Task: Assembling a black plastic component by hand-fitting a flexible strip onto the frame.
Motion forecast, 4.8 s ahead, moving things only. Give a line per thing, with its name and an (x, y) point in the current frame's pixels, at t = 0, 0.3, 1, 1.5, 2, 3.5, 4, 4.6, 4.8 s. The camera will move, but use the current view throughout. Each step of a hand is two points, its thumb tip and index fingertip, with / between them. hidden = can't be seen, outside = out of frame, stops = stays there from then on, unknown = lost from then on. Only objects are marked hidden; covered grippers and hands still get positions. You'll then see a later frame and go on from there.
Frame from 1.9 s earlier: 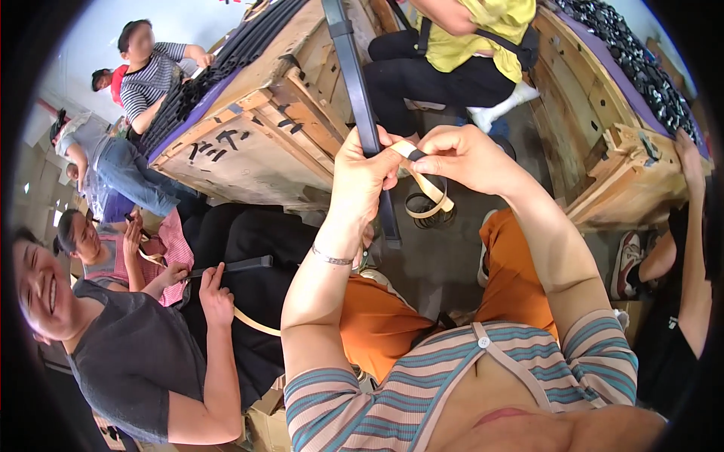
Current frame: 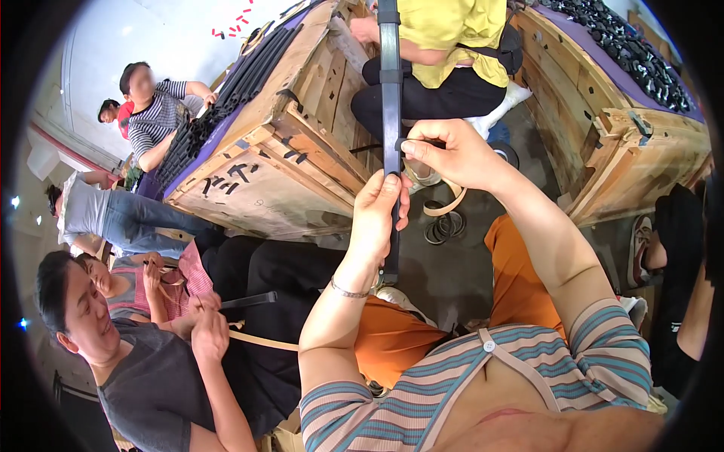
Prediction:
long black plastic frame bar: (391, 115) (390, 116) (400, 115) (394, 98) (416, 96) (349, 133) (324, 148) (338, 151) (356, 153)
black flexible strip with tan backing: (446, 188) (447, 190) (434, 189) (432, 198) hidden (397, 160) (396, 166) (406, 171) (397, 178)
left hand: (392, 172)/(408, 182) (392, 173)/(407, 182) (399, 176)/(413, 193) (400, 176)/(408, 193) (421, 174)/(407, 169) (353, 197)/(368, 201) (327, 203)/(358, 201) (325, 206)/(364, 217) (344, 213)/(386, 219)
right hand: (406, 148)/(411, 156) (403, 151)/(410, 157) (407, 154)/(407, 158) (401, 156)/(400, 152) (430, 141)/(441, 144) (408, 168)/(427, 169) (422, 168)/(440, 169) (428, 167)/(449, 171) (415, 178)/(412, 168)

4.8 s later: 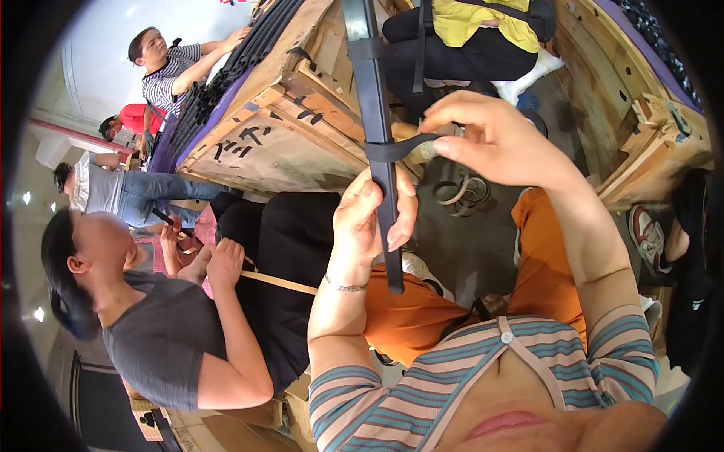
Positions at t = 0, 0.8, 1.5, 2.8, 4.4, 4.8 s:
long black plastic frame bar: (374, 113) (399, 111) (409, 113) (344, 80) hidden (396, 101)
black flexible strip with tan backing: (421, 142) (431, 146) (396, 126) (420, 177) (424, 163) (436, 174)
left hand: (359, 182)/(408, 189) (387, 174)/(428, 191) (399, 173)/(427, 211) (390, 165)/(392, 163) unknown
right hand: (442, 144)/(438, 133) (432, 152)/(430, 158) (422, 128)/(395, 142) (427, 180)/(426, 189) (412, 145)/(432, 154) (411, 146)/(425, 155)

